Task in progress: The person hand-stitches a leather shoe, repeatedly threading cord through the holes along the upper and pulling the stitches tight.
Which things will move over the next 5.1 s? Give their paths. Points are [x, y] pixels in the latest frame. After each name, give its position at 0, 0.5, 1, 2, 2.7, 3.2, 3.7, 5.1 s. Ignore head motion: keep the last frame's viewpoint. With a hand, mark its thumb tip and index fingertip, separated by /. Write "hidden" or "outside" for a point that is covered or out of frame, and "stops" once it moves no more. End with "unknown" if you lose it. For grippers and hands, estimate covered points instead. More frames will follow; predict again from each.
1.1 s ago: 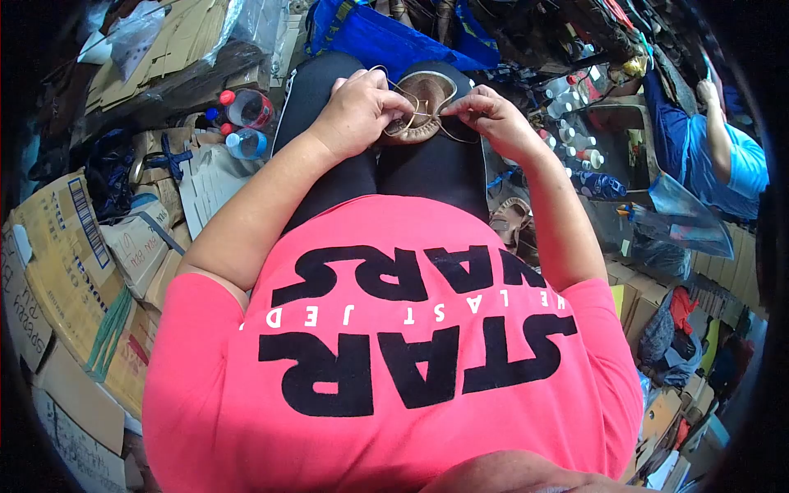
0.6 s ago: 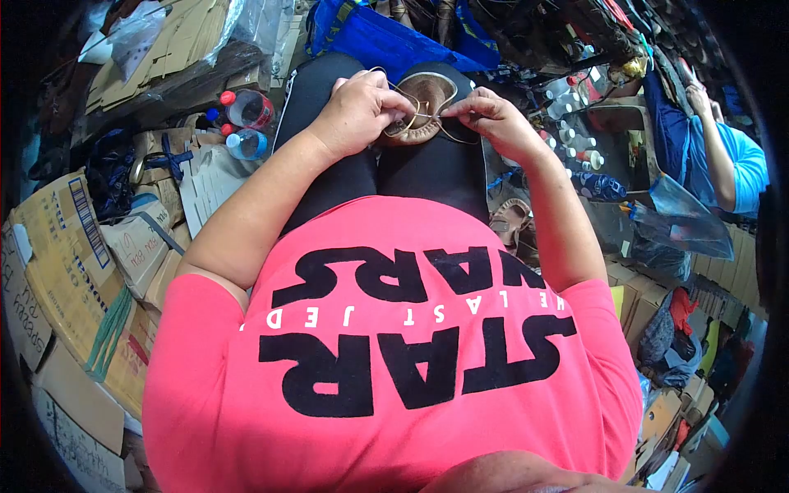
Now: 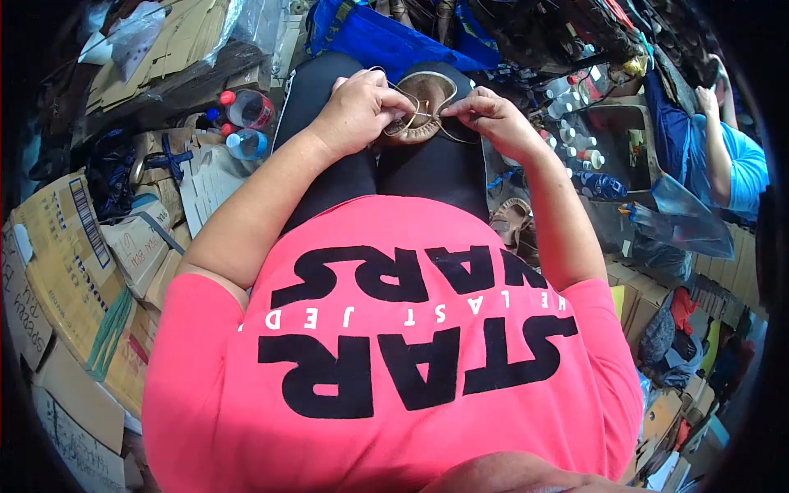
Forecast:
tan stitching cord: [429, 116] [429, 116] [433, 117] [435, 109] [442, 107] [420, 111] [451, 99] [455, 108]
left hand: [398, 113]/[407, 110] [405, 115]/[414, 111] [410, 111]/[420, 107] [400, 107]/[397, 101] [416, 110]/[415, 105] [322, 105]/[331, 100] [445, 160]/[431, 159] [440, 98]/[449, 73]
right hand: [467, 122]/[445, 115] [463, 122]/[444, 114] [461, 124]/[442, 113] [459, 114]/[466, 111] [474, 98]/[476, 89] [509, 128]/[510, 124] [460, 117]/[455, 121] [472, 102]/[467, 93]

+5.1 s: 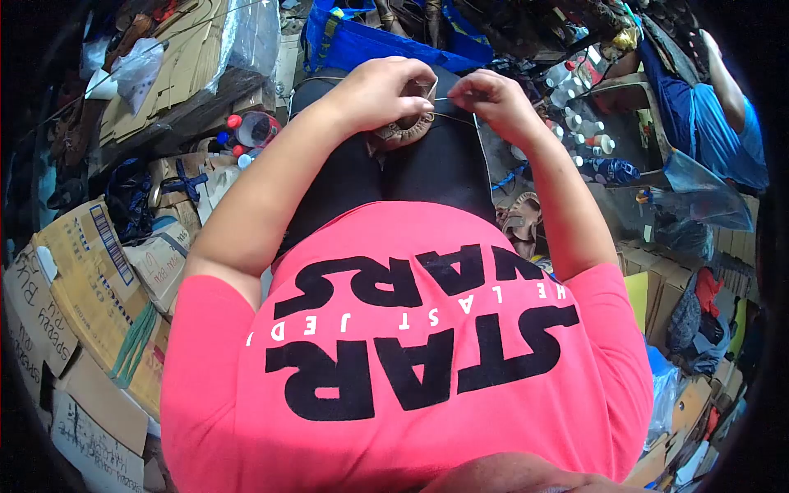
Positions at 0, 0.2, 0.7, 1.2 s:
tan stitching cord: [444, 107] [439, 109] [427, 113] [421, 112]
left hand: [426, 99]/[432, 74] [422, 109]/[420, 93] [418, 111]/[426, 108] [410, 120]/[428, 108]
right hand: [461, 99]/[454, 91] [455, 104]/[447, 100] [446, 121]/[440, 113] [443, 119]/[436, 116]

